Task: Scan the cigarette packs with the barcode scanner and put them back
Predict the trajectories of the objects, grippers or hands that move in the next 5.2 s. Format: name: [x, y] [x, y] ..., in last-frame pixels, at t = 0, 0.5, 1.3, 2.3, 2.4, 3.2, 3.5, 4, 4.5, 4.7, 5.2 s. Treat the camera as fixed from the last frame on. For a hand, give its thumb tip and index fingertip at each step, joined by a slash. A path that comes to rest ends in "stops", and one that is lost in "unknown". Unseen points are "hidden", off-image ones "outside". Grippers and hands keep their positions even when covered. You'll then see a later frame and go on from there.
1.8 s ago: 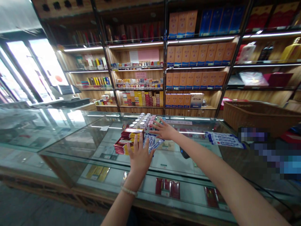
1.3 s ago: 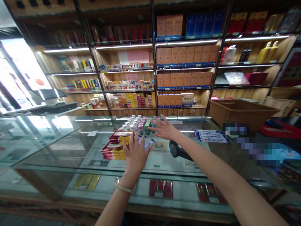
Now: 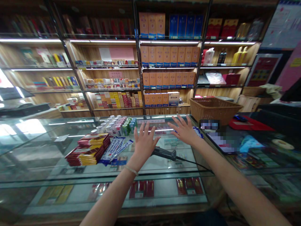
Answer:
long blue and white packet: hidden [186, 128] [186, 128] [189, 127] [189, 127] [155, 129] [146, 125] [149, 125] [148, 129] stops
left hand: [158, 136]/[155, 128] [175, 133]/[172, 125] [181, 138]/[181, 130] [179, 137]/[180, 136] [179, 136]/[179, 135] [145, 129]/[146, 129] [137, 128]/[137, 126] [143, 129]/[145, 125] [145, 132]/[146, 128] stops
right hand: [171, 132]/[168, 124] [186, 132]/[184, 124] [195, 136]/[192, 127] [198, 135]/[196, 134] [198, 134]/[196, 134] [167, 128]/[167, 128] [159, 125]/[158, 125] [158, 126]/[157, 127] [156, 129]/[156, 129] stops

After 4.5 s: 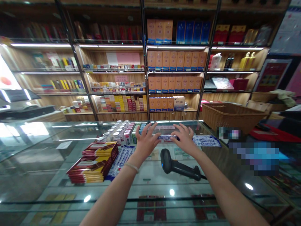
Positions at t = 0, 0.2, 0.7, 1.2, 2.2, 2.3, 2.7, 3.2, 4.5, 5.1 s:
black handheld barcode scanner: [178, 167] [178, 167] [178, 167] [178, 167] [178, 167] [178, 167] [175, 163] [178, 155] [176, 159] [179, 164]
long blue and white packet: [165, 137] [164, 137] [164, 136] [164, 138] [163, 134] [163, 135] [161, 134] stops
left hand: [159, 140]/[160, 136] [158, 140]/[158, 136] [158, 140]/[158, 136] [158, 139]/[157, 138] [156, 139]/[156, 135] stops
right hand: [171, 137]/[170, 137] [170, 138]/[169, 136] [172, 138]/[171, 134] [172, 137]/[171, 137] [171, 159]/[172, 143] [172, 175]/[173, 152] [176, 168]/[175, 160] [179, 162]/[177, 153] [175, 164]/[177, 156] [172, 163]/[173, 151]

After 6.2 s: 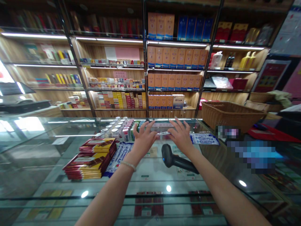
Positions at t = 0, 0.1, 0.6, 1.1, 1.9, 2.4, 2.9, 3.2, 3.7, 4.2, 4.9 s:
long blue and white packet: [163, 133] [163, 133] [164, 133] [165, 132] [166, 130] [151, 149] [127, 158] [123, 161] [125, 159] [125, 159] hidden
left hand: [156, 136]/[156, 136] [156, 136]/[155, 136] [157, 135]/[157, 131] [157, 135]/[155, 131] [154, 136]/[154, 132] [143, 161]/[141, 157] [119, 171]/[117, 170] [117, 171]/[116, 170] [121, 170]/[118, 162] [124, 163]/[122, 153] [148, 146]/[145, 135]
right hand: [169, 133]/[168, 133] [169, 134]/[168, 133] [170, 135]/[170, 134] [172, 132]/[173, 133] [176, 128]/[175, 129] [160, 135]/[160, 137] [138, 142]/[138, 142] [133, 143]/[132, 143] [134, 144]/[132, 144] [135, 144]/[134, 136] [156, 134]/[155, 123]

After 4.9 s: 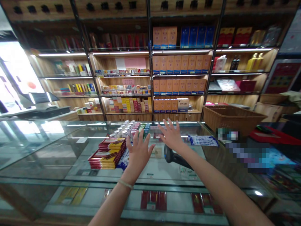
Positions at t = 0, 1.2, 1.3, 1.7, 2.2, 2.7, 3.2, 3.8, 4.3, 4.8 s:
long blue and white packet: hidden [205, 135] [205, 135] [205, 135] [205, 134] [206, 133] [190, 132] [171, 128] [170, 129] [169, 132]
left hand: [153, 144]/[150, 135] [196, 132]/[195, 123] [196, 133]/[196, 124] [196, 138]/[197, 132] [193, 141]/[194, 140] [193, 139]/[195, 139] [176, 132]/[177, 131] [159, 128]/[160, 125] [160, 131]/[160, 127] [159, 134]/[160, 129]
right hand: [159, 135]/[158, 125] [210, 134]/[209, 126] [212, 136]/[210, 128] [213, 140]/[210, 134] [214, 143]/[211, 140] [215, 141]/[212, 141] [199, 132]/[198, 133] [181, 129]/[180, 130] [180, 130]/[178, 131] [180, 132]/[179, 133]

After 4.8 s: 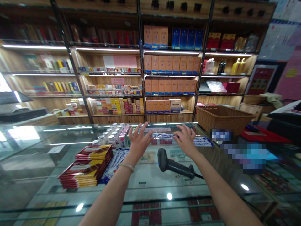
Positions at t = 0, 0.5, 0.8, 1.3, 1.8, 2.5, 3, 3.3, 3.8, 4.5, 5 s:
black handheld barcode scanner: [174, 166] [174, 166] [174, 166] [174, 166] [174, 166] [174, 166] [174, 166] [172, 164] [173, 156] [172, 157] [170, 159]
left hand: [152, 138]/[153, 133] [152, 137]/[151, 136] [151, 137]/[151, 139] [153, 138]/[152, 139] [157, 142]/[158, 135] [154, 140]/[155, 136] [151, 139]/[153, 135] [151, 139]/[152, 135] stops
right hand: [175, 135]/[173, 136] [176, 135]/[173, 137] [174, 136]/[172, 135] [174, 136]/[173, 138] [172, 137]/[171, 139] [173, 136]/[174, 138] [168, 169]/[170, 144] [170, 171]/[170, 160] [177, 163]/[174, 154] [176, 165]/[174, 155] [172, 166]/[171, 157]

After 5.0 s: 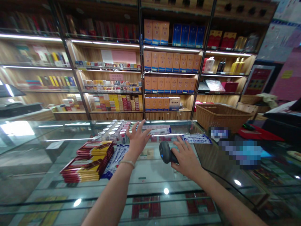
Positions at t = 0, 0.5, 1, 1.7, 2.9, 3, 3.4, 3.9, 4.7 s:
black handheld barcode scanner: [170, 155] [172, 163] stops
long blue and white packet: [160, 131] [160, 131] [160, 131] [162, 132] [162, 130] [161, 131] [146, 134] [124, 149] [118, 160]
left hand: [149, 135]/[151, 131] [149, 135]/[151, 131] [149, 135]/[151, 131] [151, 135]/[151, 135] [149, 130]/[148, 130] [148, 132]/[146, 132] [133, 141]/[131, 143] [107, 162]/[106, 167] [103, 172]/[102, 177]
right hand: [172, 161]/[171, 153] [168, 170]/[169, 157] [167, 135]/[166, 127] [170, 131]/[169, 132] [174, 126]/[174, 129] [172, 127]/[172, 130] [159, 127]/[159, 128] [134, 137]/[136, 138] [125, 148]/[126, 146]

